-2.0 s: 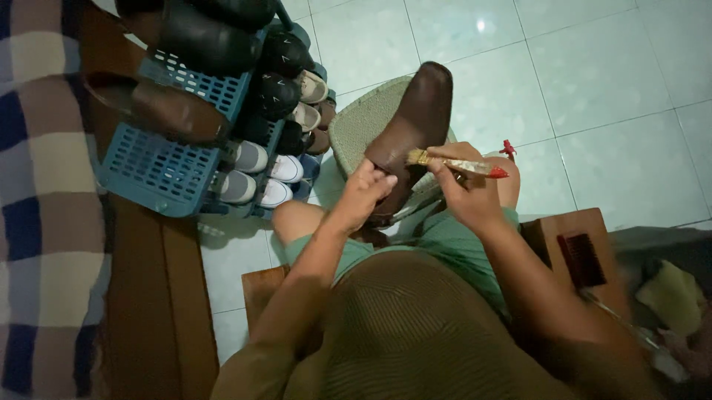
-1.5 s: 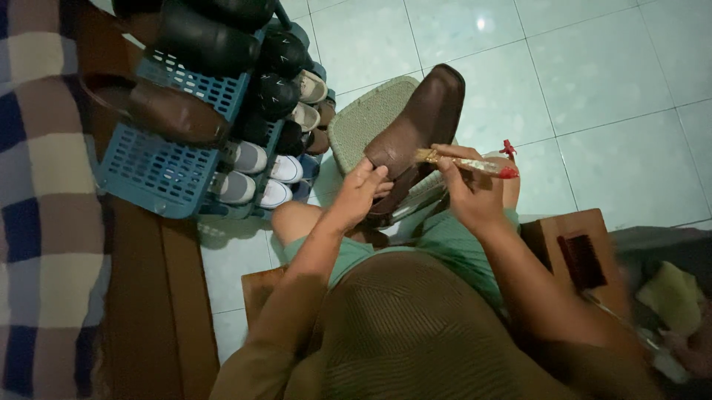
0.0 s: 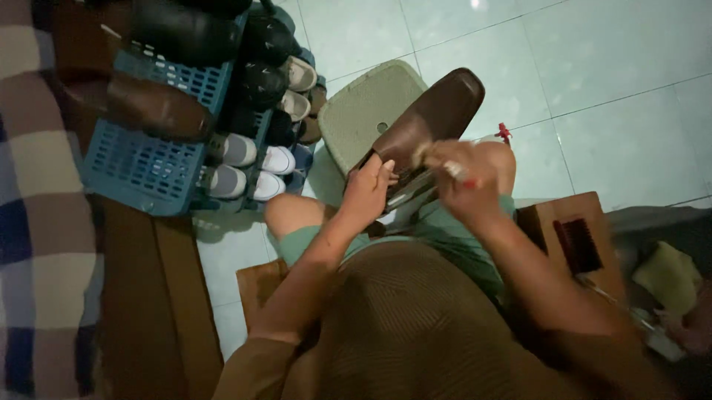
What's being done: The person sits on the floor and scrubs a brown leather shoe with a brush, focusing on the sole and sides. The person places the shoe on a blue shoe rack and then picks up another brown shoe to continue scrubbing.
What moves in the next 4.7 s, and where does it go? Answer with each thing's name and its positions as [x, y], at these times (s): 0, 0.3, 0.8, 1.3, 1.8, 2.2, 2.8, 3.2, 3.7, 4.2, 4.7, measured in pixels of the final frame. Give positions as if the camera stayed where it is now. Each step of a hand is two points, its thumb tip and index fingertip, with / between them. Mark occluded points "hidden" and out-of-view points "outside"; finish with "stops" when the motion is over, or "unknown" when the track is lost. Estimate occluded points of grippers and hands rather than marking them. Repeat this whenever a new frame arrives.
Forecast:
brown leather shoe: [416, 130] [411, 130] [409, 133] [401, 128] [408, 141] [397, 137] [381, 138] [361, 143] [367, 134] stops
red-tipped paintbrush: [446, 167] [446, 161] [410, 202] [452, 155] [431, 183] [429, 161] [456, 161] [446, 164] [407, 166] [411, 166] [416, 161]
left hand: [387, 160]/[394, 137] [379, 170]/[382, 151] [378, 168]/[381, 150] [378, 165]/[375, 147] [372, 164]/[383, 166] [353, 155]/[368, 172] [352, 146]/[353, 146] [367, 134]/[357, 126] [391, 138]/[382, 123] [385, 137]/[362, 130] [384, 139]/[361, 136]
right hand: [431, 160]/[435, 167] [434, 161]/[431, 148] [399, 223]/[393, 188] [441, 153]/[438, 147] [407, 175]/[407, 158] [405, 164]/[400, 156] [434, 150]/[431, 148] [429, 162]/[423, 166] [407, 168]/[396, 151] [404, 167]/[402, 160] [406, 160]/[406, 155]

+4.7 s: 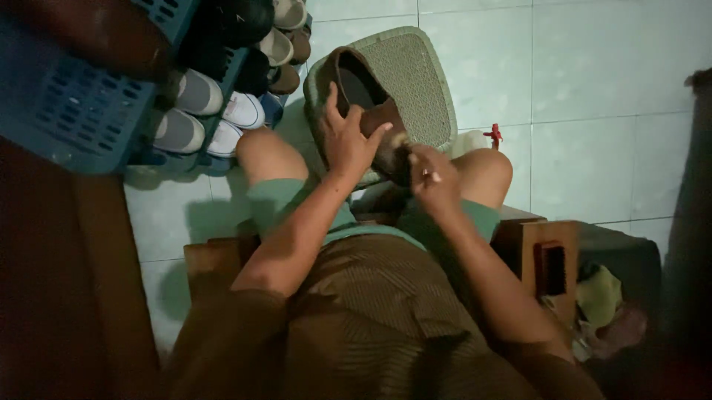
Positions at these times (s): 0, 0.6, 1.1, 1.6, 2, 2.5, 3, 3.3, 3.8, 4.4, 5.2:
red-tipped paintbrush: [417, 159] [430, 147] [410, 139] [411, 155] [407, 167] [415, 161] [414, 158] [431, 147] [406, 162] [432, 149] [432, 163]
left hand: [388, 125]/[361, 115] [377, 123]/[362, 115] [369, 115]/[367, 108] [383, 125]/[369, 110] [383, 124]/[360, 96] [383, 127]/[356, 94] [380, 124]/[356, 91] stops
right hand: [407, 155]/[408, 149] [430, 159]/[432, 159] [397, 136]/[404, 129] [405, 155]/[401, 149] [395, 169]/[396, 168] [415, 165]/[402, 150] [409, 164]/[403, 151] [426, 148]/[425, 145] [406, 163]/[401, 157] [423, 146]/[423, 147] [433, 152]/[431, 151]

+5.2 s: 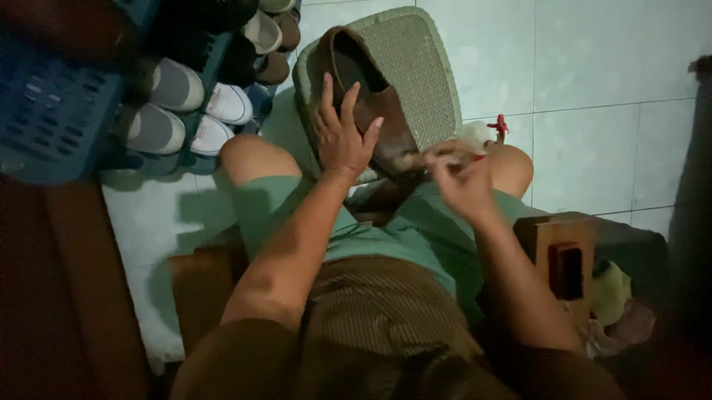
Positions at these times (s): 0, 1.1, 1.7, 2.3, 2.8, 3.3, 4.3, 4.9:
red-tipped paintbrush: [441, 160] [479, 163] [450, 190] [422, 211] [446, 170] [416, 159] [381, 137] [401, 123]
left hand: [380, 116]/[355, 83] [380, 117]/[357, 87] [380, 117]/[356, 87] [380, 116]/[356, 85] [379, 115]/[355, 84] [380, 115]/[358, 84] [364, 118]/[351, 84] [380, 124]/[352, 87]
right hand: [441, 148]/[439, 146] [464, 164]/[461, 173] [456, 186]/[445, 190] [421, 205]/[419, 205] [436, 169]/[429, 166] [403, 151]/[409, 153] [392, 147]/[362, 128] [404, 123]/[391, 120]

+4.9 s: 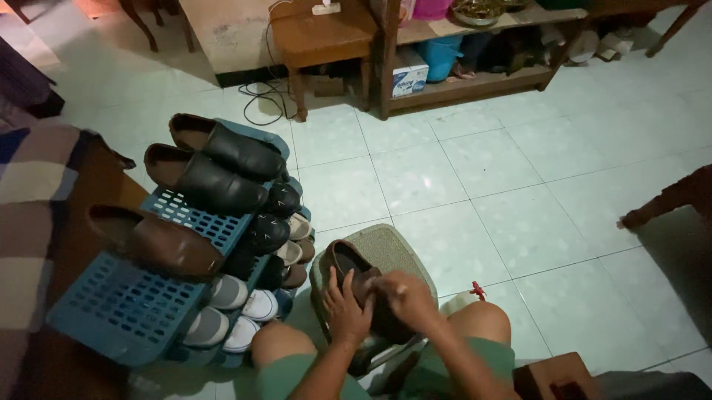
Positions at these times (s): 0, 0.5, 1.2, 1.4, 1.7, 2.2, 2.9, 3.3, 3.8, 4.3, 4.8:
red-tipped paintbrush: [385, 287] [385, 300] [411, 297] [422, 304] [451, 301] [448, 297] [402, 299] [405, 299] [399, 314] [396, 320] [407, 308]
left hand: [373, 293]/[350, 271] [355, 287]/[354, 270] [352, 287]/[356, 267] [352, 289]/[357, 269] [369, 287]/[357, 279] [375, 277]/[363, 287] [368, 279]/[360, 284] [368, 279]/[359, 289] [369, 264]/[364, 274] stops
right hand: [387, 286]/[377, 286] [386, 304]/[376, 297] [405, 298]/[407, 299] [421, 301]/[414, 300] [446, 292]/[441, 294] [445, 294]/[437, 292] [401, 303]/[397, 301] [410, 303]/[405, 298] [397, 312]/[393, 305] [399, 315]/[397, 316] [406, 303]/[401, 308]

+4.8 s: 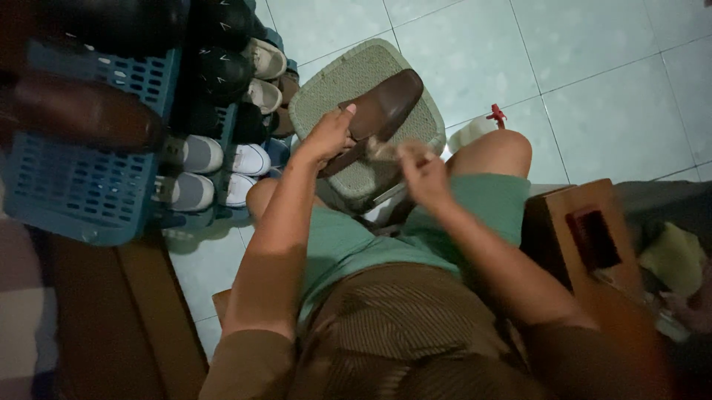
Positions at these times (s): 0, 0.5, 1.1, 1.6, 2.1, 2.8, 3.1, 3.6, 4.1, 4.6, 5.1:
brown leather shoe: [367, 120] [366, 119] [363, 121] [357, 121] [340, 136] [340, 136] [340, 136] [340, 136] [358, 126] [353, 132] [353, 128]
red-tipped paintbrush: [402, 153] [400, 145] [428, 111] [433, 144] [427, 141] [429, 149] [434, 146] [429, 144] [425, 149] [372, 172] [366, 162]
left hand: [353, 106]/[351, 116] [355, 101]/[351, 112] [355, 105]/[352, 114] [357, 130]/[352, 124] [366, 180]/[378, 165] [333, 200]/[336, 190] [337, 211]/[335, 202] [304, 168]/[258, 122] [337, 163]/[308, 142] [325, 164]/[305, 156] [321, 161]/[300, 157]
right hand: [401, 148]/[395, 154] [408, 147]/[401, 142] [423, 116]/[418, 109] [441, 137]/[436, 137] [444, 139]/[441, 139] [445, 139]/[438, 141] [450, 137]/[445, 137] [447, 140]/[444, 140] [437, 148]/[436, 143] [372, 170]/[370, 173] [373, 165]/[372, 164]

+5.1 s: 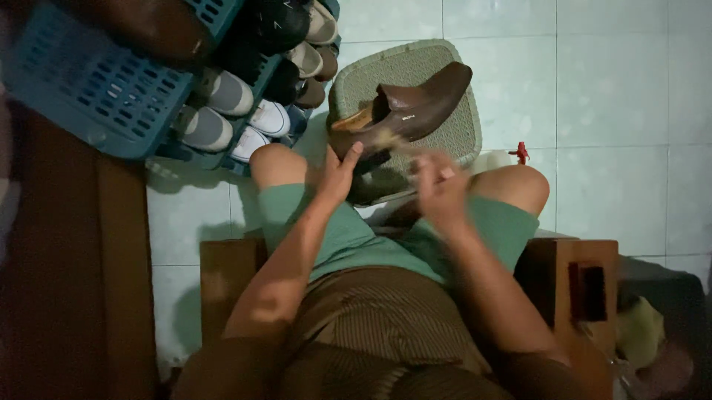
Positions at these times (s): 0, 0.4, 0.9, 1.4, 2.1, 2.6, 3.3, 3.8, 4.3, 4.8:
red-tipped paintbrush: [412, 153] [449, 133] [428, 151] [405, 161] [403, 151] [455, 130] [468, 111] [426, 141] [501, 86] [494, 123]
left hand: [360, 139]/[334, 130] [353, 137]/[323, 124] [355, 142]/[328, 138] [352, 142]/[327, 137] [372, 154]/[330, 133] [373, 167]/[337, 139] [376, 165]/[333, 139] [372, 162]/[330, 141] [375, 160]/[333, 134] [369, 158]/[327, 142]
right hand: [419, 158]/[414, 158] [456, 139]/[448, 131] [422, 162]/[430, 149] [410, 165]/[399, 154] [392, 163]/[385, 151] [447, 128]/[436, 122] [468, 114]/[462, 105] [436, 142]/[428, 145] [511, 78]/[499, 76] [510, 104]/[494, 121]

